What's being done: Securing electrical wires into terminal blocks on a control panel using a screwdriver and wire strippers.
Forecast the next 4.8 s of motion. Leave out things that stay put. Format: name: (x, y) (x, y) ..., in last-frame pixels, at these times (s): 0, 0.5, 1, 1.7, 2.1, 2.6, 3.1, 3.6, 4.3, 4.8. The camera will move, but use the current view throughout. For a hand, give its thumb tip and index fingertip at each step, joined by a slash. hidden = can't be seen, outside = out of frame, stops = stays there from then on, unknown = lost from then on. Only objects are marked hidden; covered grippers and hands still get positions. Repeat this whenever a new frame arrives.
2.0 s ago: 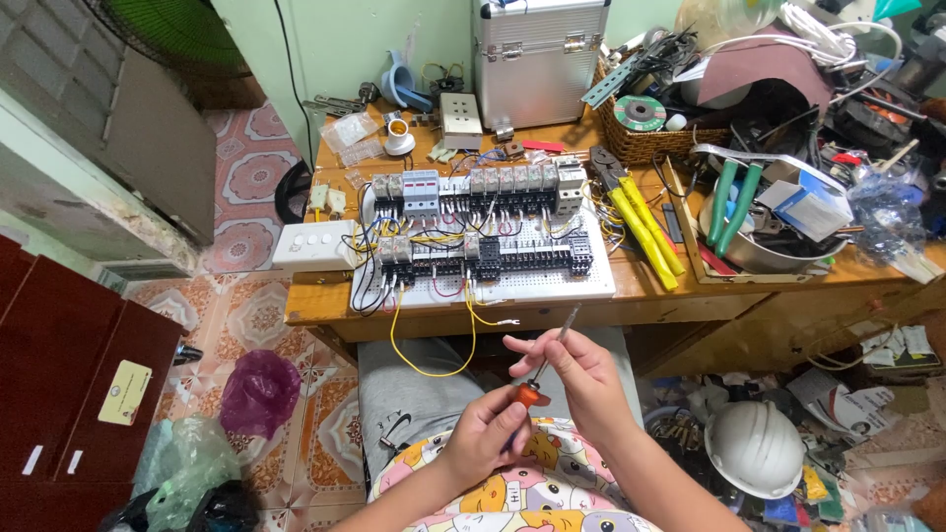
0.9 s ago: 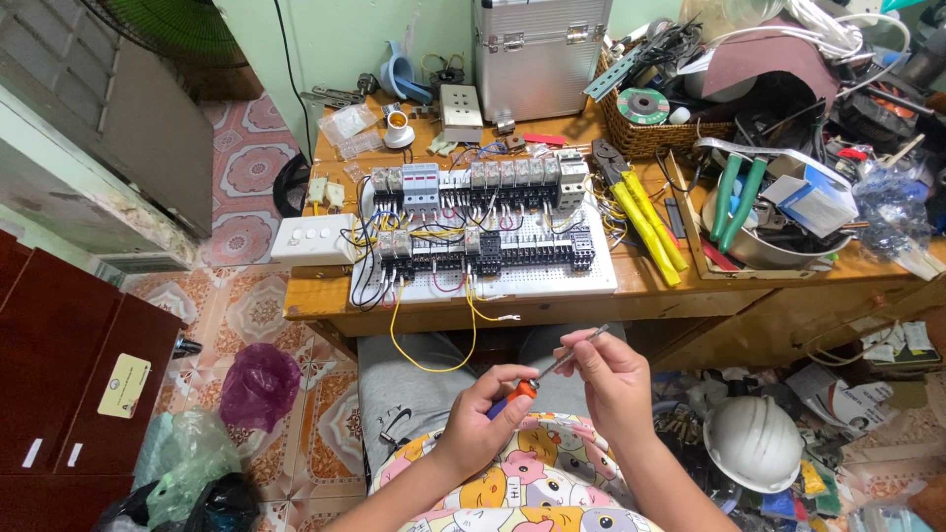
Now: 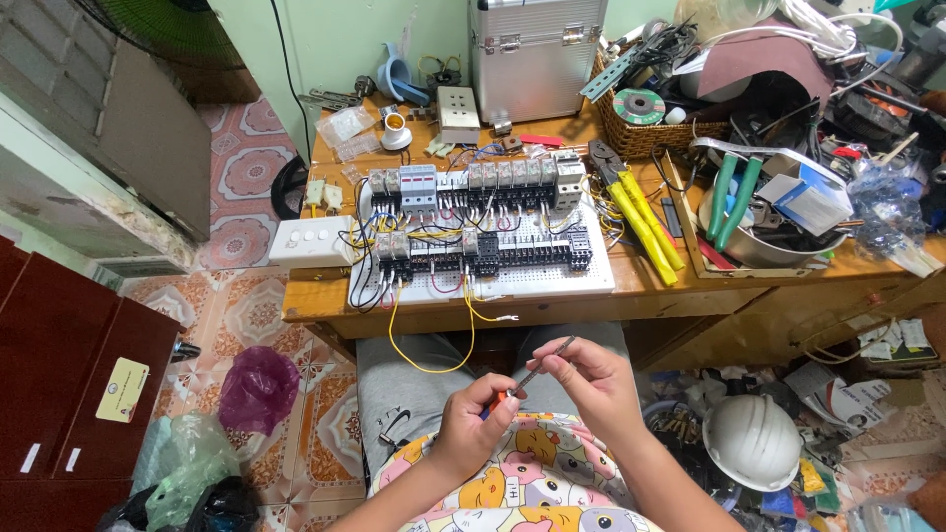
orange and blue screwdriver handle: (497, 402) (499, 402) (523, 407) (511, 415) (508, 411) (514, 406) (508, 419) (499, 401) (502, 420) (496, 418)
metal screwdriver shaft: (544, 364) (541, 362) (630, 325) (575, 361) (563, 364) (556, 376) (553, 392) (545, 362) (591, 394) (556, 408)
left hand: (515, 401)/(523, 399) (515, 402)/(523, 401) (531, 415)/(546, 413) (534, 424)/(527, 401) (532, 414)/(526, 400) (526, 412)/(537, 405) (530, 421)/(534, 417) (518, 401)/(520, 394) (524, 450)/(523, 411) (522, 445)/(510, 405)
right hand: (547, 361)/(537, 359) (542, 356)/(536, 363) (640, 310)/(625, 320) (591, 358)/(571, 356) (570, 365)/(555, 369) (564, 378)/(552, 385) (558, 391)/(549, 410) (541, 367)/(523, 365) (601, 402)/(600, 383) (563, 419)/(548, 389)

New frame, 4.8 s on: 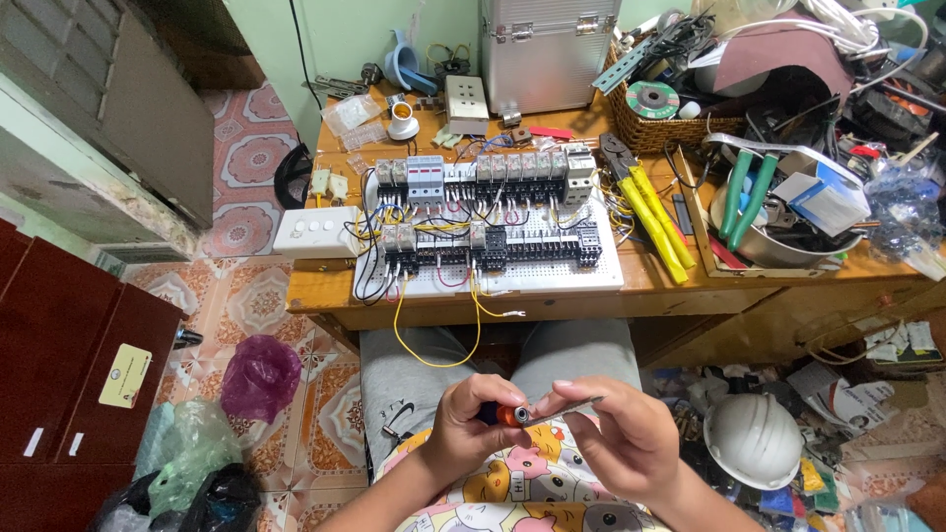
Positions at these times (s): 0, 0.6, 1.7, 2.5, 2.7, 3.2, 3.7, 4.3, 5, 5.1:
orange and blue screwdriver handle: (503, 415) (506, 422) (510, 418) (507, 399) (510, 402) (516, 393) (513, 393) (502, 400) (494, 405) (494, 405)
metal screwdriver shaft: (566, 408) (594, 410) (581, 429) (559, 396) (562, 369) (556, 353) (571, 338) (567, 377) (541, 382) (540, 382)
left hand: (528, 444)/(517, 403) (516, 445)/(521, 417) (509, 428)/(529, 417) (522, 413)/(529, 392) (530, 415)/(532, 392) (524, 402)/(533, 373) (531, 408)/(534, 373) (513, 403)/(524, 396) (510, 406)/(517, 399) (510, 405)/(517, 400)
right hand: (572, 419)/(559, 389) (600, 421)/(590, 403) (575, 431)/(565, 426) (555, 398)/(549, 395) (558, 372)/(555, 383) (552, 361)/(545, 368) (579, 335)/(563, 337) (573, 378)/(557, 376) (542, 392)/(535, 390) (539, 392)/(529, 388)

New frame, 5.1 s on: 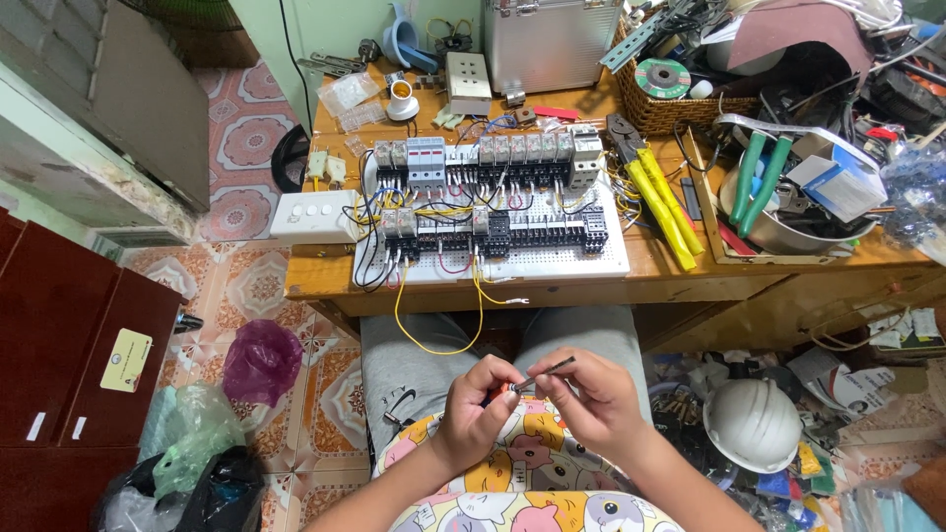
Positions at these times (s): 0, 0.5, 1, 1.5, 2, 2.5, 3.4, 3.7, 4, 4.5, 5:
orange and blue screwdriver handle: (498, 393) (509, 383) (506, 388) (507, 381) (511, 380) (502, 378) (447, 206) (457, 206) (464, 212) (463, 205) (475, 204)
metal screwdriver shaft: (545, 371) (537, 364) (544, 352) (554, 346) (559, 342) (555, 340) (480, 236) stops
left hand: (514, 393)/(522, 389) (518, 388)/(529, 382) (533, 396)/(524, 364) (528, 391)/(510, 371) (531, 388)/(515, 371) (520, 385)/(512, 366) (458, 209)/(437, 166) (467, 211)/(459, 168) (477, 220)/(472, 179) (472, 209)/(468, 170) (491, 214)/(490, 178)
right hand: (545, 381)/(534, 377) (531, 376)/(522, 378) (529, 377)/(522, 365) (548, 354)/(540, 351) (549, 350)/(542, 351) (549, 343)/(537, 350) (504, 286)/(505, 280) stops

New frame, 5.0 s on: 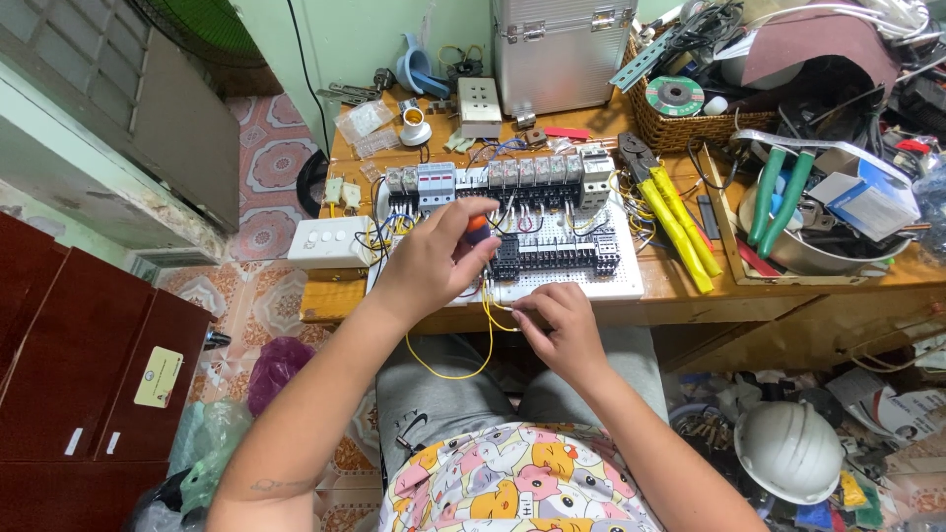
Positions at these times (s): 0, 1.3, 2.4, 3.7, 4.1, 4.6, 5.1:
orange and blue screwdriver handle: (477, 232) (493, 215) (489, 213) (481, 215) (489, 219) hidden hidden
left hand: (493, 242)/(491, 207) (508, 210)/(486, 211) (495, 213)/(493, 180) (478, 219)/(481, 185) (509, 214)/(499, 179) (501, 222)/(506, 169) (491, 221)/(496, 163)

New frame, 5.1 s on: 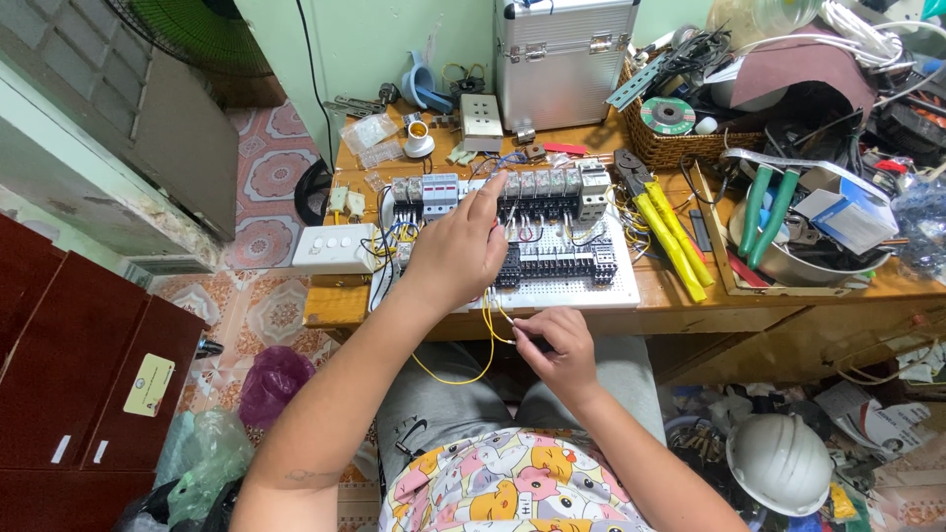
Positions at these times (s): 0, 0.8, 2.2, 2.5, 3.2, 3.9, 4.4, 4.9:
short yellow wire with crimp terminals: (497, 335) (494, 332) (487, 313) (495, 325) stops
left hand: (498, 228)/(503, 173) (512, 229)/(491, 210) (516, 230)/(504, 217) (514, 229)/(502, 219) (506, 232)/(508, 181) (505, 232)/(509, 209) (496, 231)/(512, 201) (496, 232)/(517, 208)
right hand: (515, 328)/(515, 325) (513, 329)/(514, 325) (495, 314)/(500, 315) (506, 315)/(506, 311) (505, 265)/(506, 220) (491, 258)/(492, 243) stops

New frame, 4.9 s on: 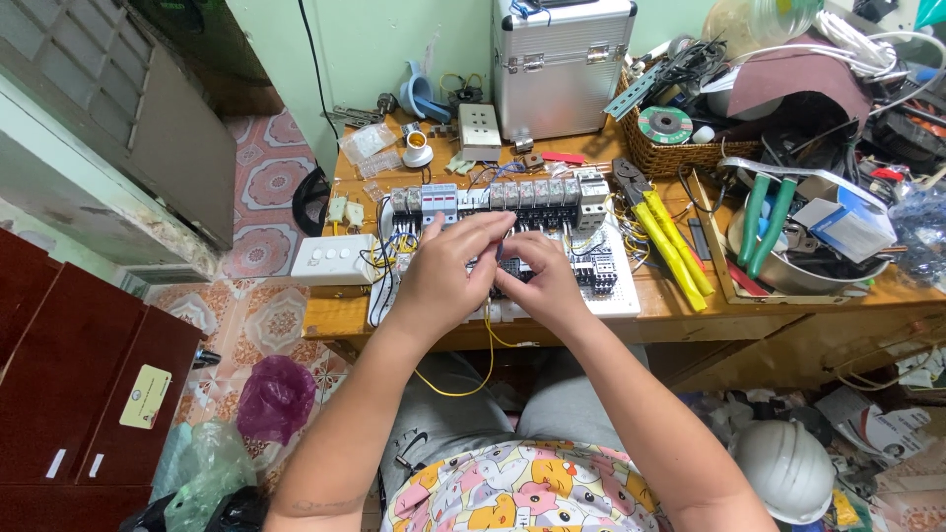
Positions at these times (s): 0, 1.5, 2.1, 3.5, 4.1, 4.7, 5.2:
left hand: (497, 246)/(517, 222) (500, 249)/(513, 227) (497, 246)/(525, 210) (501, 251)/(511, 215) (494, 248)/(502, 217) (494, 227)/(504, 208) (507, 220)/(495, 220)
right hand: (485, 267)/(488, 253) (480, 267)/(483, 245) (478, 267)/(487, 239) (492, 269)/(489, 250) (487, 270)/(484, 252) (510, 288)/(500, 277) (502, 321)/(499, 310)

